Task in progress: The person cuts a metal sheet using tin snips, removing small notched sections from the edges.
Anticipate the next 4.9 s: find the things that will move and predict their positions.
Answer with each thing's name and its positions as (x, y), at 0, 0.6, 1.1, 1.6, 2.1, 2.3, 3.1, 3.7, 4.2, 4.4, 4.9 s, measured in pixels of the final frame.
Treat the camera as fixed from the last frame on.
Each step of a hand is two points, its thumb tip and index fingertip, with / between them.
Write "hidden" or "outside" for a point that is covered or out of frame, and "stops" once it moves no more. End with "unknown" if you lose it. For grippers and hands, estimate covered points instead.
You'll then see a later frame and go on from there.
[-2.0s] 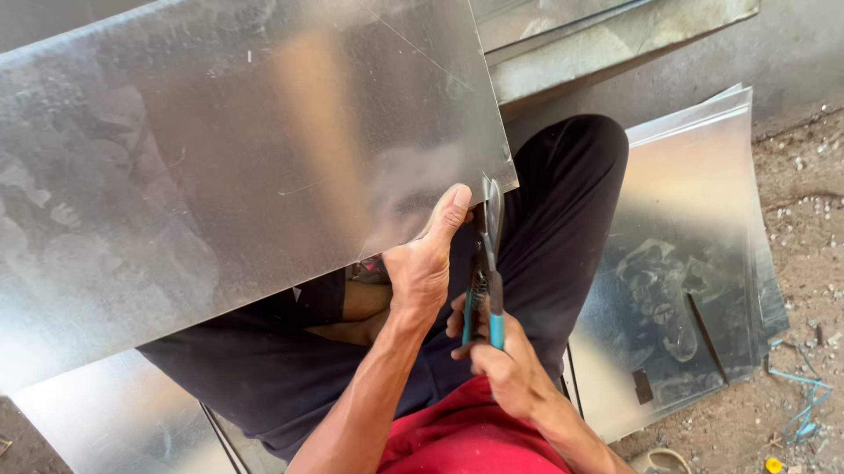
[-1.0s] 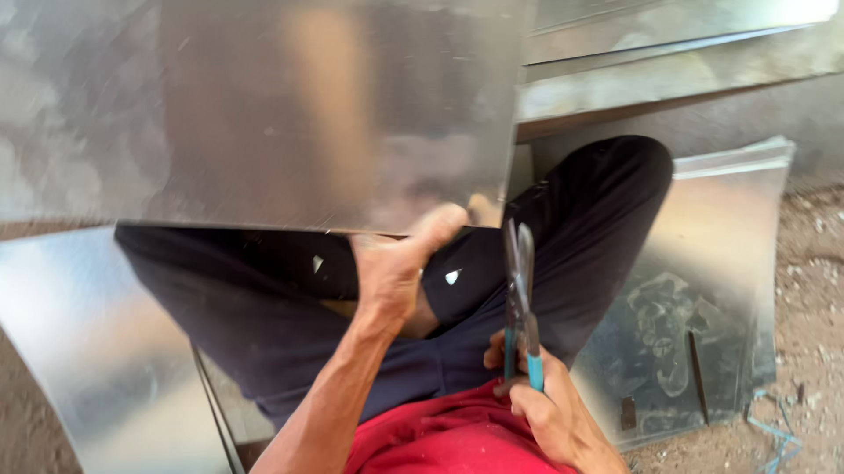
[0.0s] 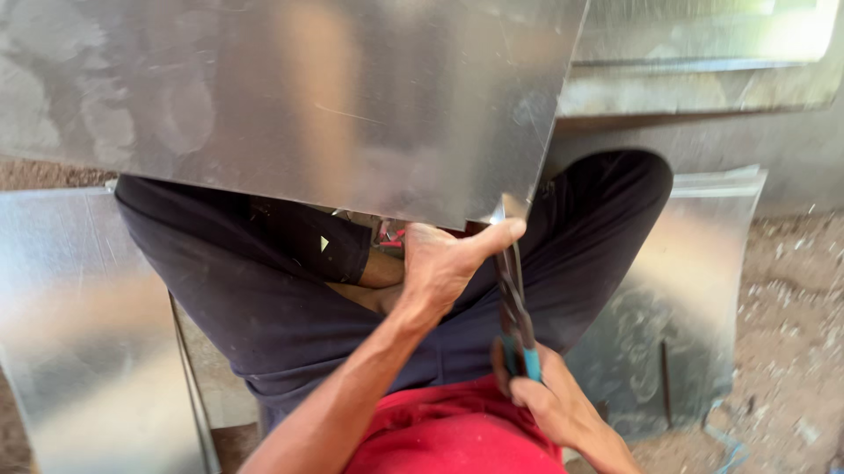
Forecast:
tin snips with teal handles: (514, 305) (516, 313) (512, 281) (487, 266) (540, 288) (539, 281) (334, 360) (253, 361) (393, 290) (461, 281) (472, 281)
rectangular shiny metal sheet: (290, 66) (319, 61) (315, 83) (330, 87) (289, 69) (335, 6) (163, 288) (125, 400) stops
rectangular shiny metal sheet with pale smudges: (705, 26) (705, 26) (705, 26) (705, 26) (705, 26) (705, 26) (705, 26) (705, 26) (705, 26) (705, 26) outside
left hand: (516, 227)/(497, 216) (394, 211)/(395, 213) (385, 273)/(351, 230) (385, 258)/(346, 239) (229, 176)/(275, 186) (428, 231)/(423, 203) outside outside (238, 26)/outside (293, 151)/(251, 114) (181, 112)/(175, 97)
right hand: (516, 386)/(505, 376) (544, 381)/(531, 376) (546, 352)/(519, 310) (524, 314)/(513, 295) (576, 337)/(570, 328) (567, 342)/(565, 338) (372, 415)/(349, 403) (297, 402)/(288, 396) (420, 360)/(412, 355) (472, 339)/(462, 331) (486, 347)/(471, 338)

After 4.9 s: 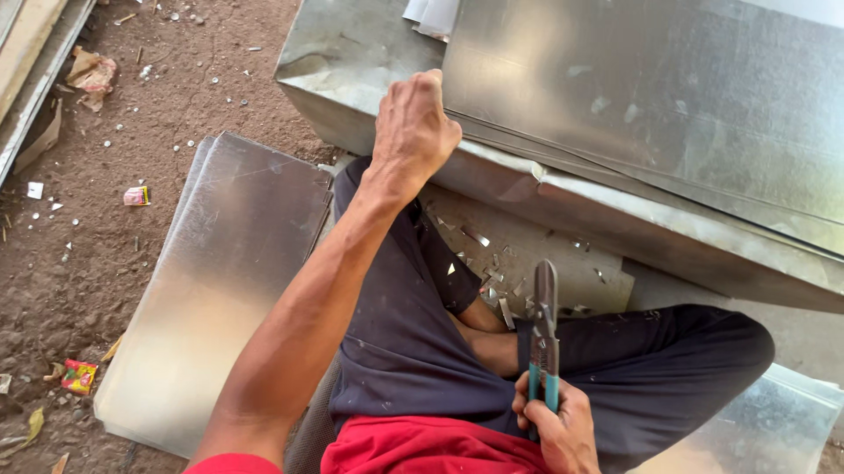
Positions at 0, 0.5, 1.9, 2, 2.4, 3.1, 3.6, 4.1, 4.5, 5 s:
tin snips with teal handles: (545, 342) (546, 341) (528, 327) (546, 335) (578, 371) (571, 357) (575, 336) (557, 371) (569, 375) (523, 312)
rectangular shiny metal sheet with pale smudges: (666, 99) (673, 97) (590, 150) (545, 147) (560, 182) (533, 192) (536, 182) (570, 158) (528, 128) (510, 124)
left hand: (436, 113)/(439, 102) (468, 99)/(445, 79) (467, 178)/(476, 223) (458, 198)/(484, 226) (595, 271)/(600, 272) (570, 284)/(573, 276) (568, 284)/(572, 281) (543, 281)/(527, 271) (472, 232)/(461, 218) (444, 244)/(433, 207)
right hand: (533, 406)/(521, 392) (538, 406)/(524, 388) (535, 387)/(530, 378) (554, 398)/(541, 383) (544, 428)/(534, 375) (530, 401)/(522, 380) (528, 376)/(521, 362) (552, 431)/(540, 412) (568, 438)/(552, 426) (540, 378)/(510, 336)

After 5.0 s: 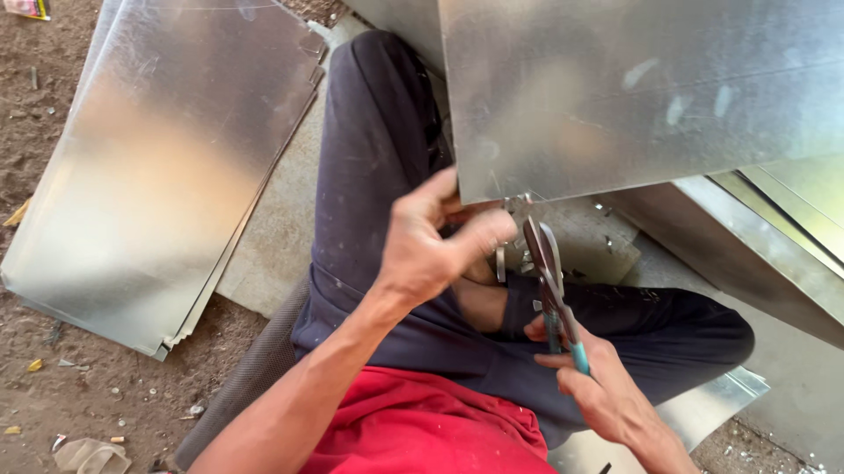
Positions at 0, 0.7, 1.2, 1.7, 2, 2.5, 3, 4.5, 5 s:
tin snips with teal handles: (555, 298) (533, 264) (568, 300) (573, 290) (574, 308) (575, 357) (572, 364) (616, 374) (607, 376)
rectangular shiny metal sheet with pale smudges: (646, 79) (620, 86) (690, 86) (684, 106) (697, 106) (704, 97) (700, 88) (686, 164) (705, 160)
left hand: (500, 226)/(491, 171) (480, 208)/(467, 159) (560, 219)/(558, 192) (582, 226)/(557, 235) (566, 228)/(579, 200) (568, 222)/(577, 198) (547, 224)/(566, 207) (661, 307)/(653, 298) (575, 228)/(563, 216)
right hand: (565, 376)/(534, 318) (543, 333)/(530, 320) (555, 379)/(530, 319) (556, 354)/(543, 333) (560, 383)/(545, 353) (553, 418)/(537, 398) (549, 421)/(535, 402) (581, 428)/(574, 399) (572, 431)/(556, 403)

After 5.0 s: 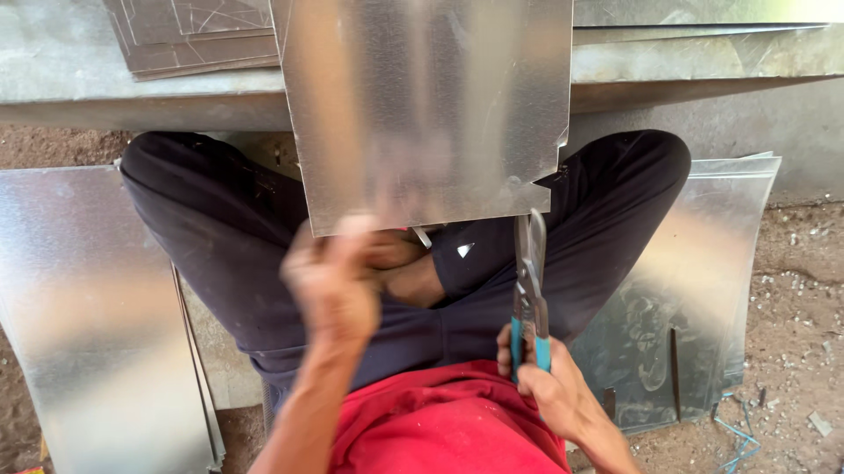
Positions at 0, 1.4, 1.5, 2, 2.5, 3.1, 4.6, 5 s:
tin snips with teal handles: (530, 296) (493, 325) (492, 312) (473, 298) (419, 251) (461, 252) (460, 254) (539, 271)
rectangular shiny metal sheet with pale smudges: (425, 72) (492, 33) outside (453, 41) (381, 64) (380, 68) (399, 77) (343, 48)
left hand: (360, 210)/(354, 203) (507, 195)/(504, 204) (531, 232)/(540, 227) (221, 162)/(227, 153) (295, 246)/(270, 240) (235, 175)/(256, 190) (313, 138)/(313, 191) (412, 152)/(416, 199)
right hand: (521, 369)/(502, 349) (503, 361)/(505, 360) (508, 373)/(502, 368) (502, 350)/(495, 346) (473, 302)/(441, 279) (517, 288)/(510, 284) (495, 304)/(491, 300) (544, 345)/(520, 316)

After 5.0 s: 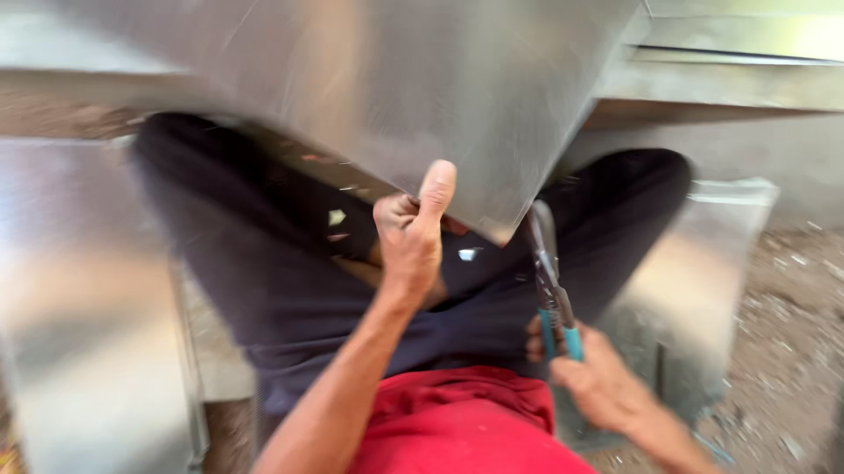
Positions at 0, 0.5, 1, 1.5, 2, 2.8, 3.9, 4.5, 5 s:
tin snips with teal handles: (553, 290) (550, 281) (520, 314) (441, 272) (443, 266) (519, 304) (573, 273) (539, 302) (507, 292)
rectangular shiny metal sheet with pale smudges: (382, 59) (403, 86) (348, 84) (283, 108) (256, 127) (319, 73) (479, 69) (314, 59) (294, 89)
left hand: (442, 166)/(440, 212) (543, 189)/(542, 182) (454, 179)/(452, 178) (368, 248)/(343, 229) (354, 257)/(344, 217) (375, 240)/(374, 234) (581, 211)/(581, 204) (492, 209)/(481, 202) (312, 135)/(336, 178)
right hand: (557, 364)/(531, 333) (539, 347)/(524, 334) (534, 381)/(520, 373) (484, 346)/(442, 281) (477, 325)/(468, 314) (525, 371)/(509, 364) (548, 329)/(537, 326) (532, 365)/(521, 363) (507, 355)/(493, 346)

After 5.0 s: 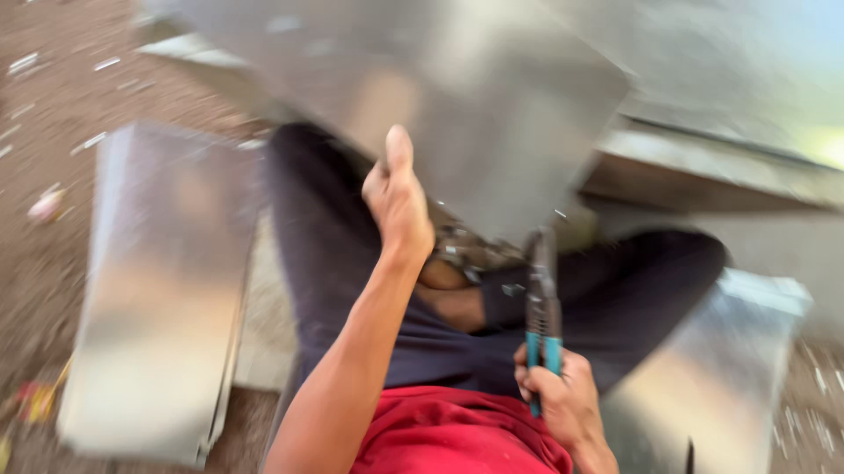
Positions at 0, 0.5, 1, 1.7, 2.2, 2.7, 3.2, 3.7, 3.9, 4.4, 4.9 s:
tin snips with teal handles: (542, 313) (391, 315) (363, 306) (476, 285) (534, 309) (543, 308) (504, 295) (508, 286) (506, 282) (521, 303) (533, 301)
rectangular shiny metal sheet with pale smudges: (409, 86) (61, 290) (112, 355) (116, 351) (116, 351) (116, 351) (116, 351) (116, 351) (116, 351) hidden hidden
rectangular mottled metal sheet: (725, 66) (725, 66) (725, 66) (725, 66) (608, 20) (600, 41) (548, 89) (539, 100) (532, 97) (421, 115) (445, 142)
left hand: (400, 135)/(410, 176) (134, 330)/(134, 330) (188, 310)/(213, 301) (442, 9)/outside (393, 101)/(367, 97) (431, 177)/(409, 197) (438, 222)/(442, 201) (435, 205)/(438, 200) (417, 142)/(405, 198) (477, 214)/(486, 215) (516, 219)/(484, 167)
right hand: (534, 374)/(521, 364) (423, 389)/(407, 384) (390, 369)/(380, 367) (484, 355)/(468, 344) (532, 367)/(517, 352) (518, 371)/(504, 356) (509, 369)/(489, 342) (517, 352)/(510, 344) (510, 350)/(510, 352) (511, 377)/(488, 342) (504, 373)/(494, 326)

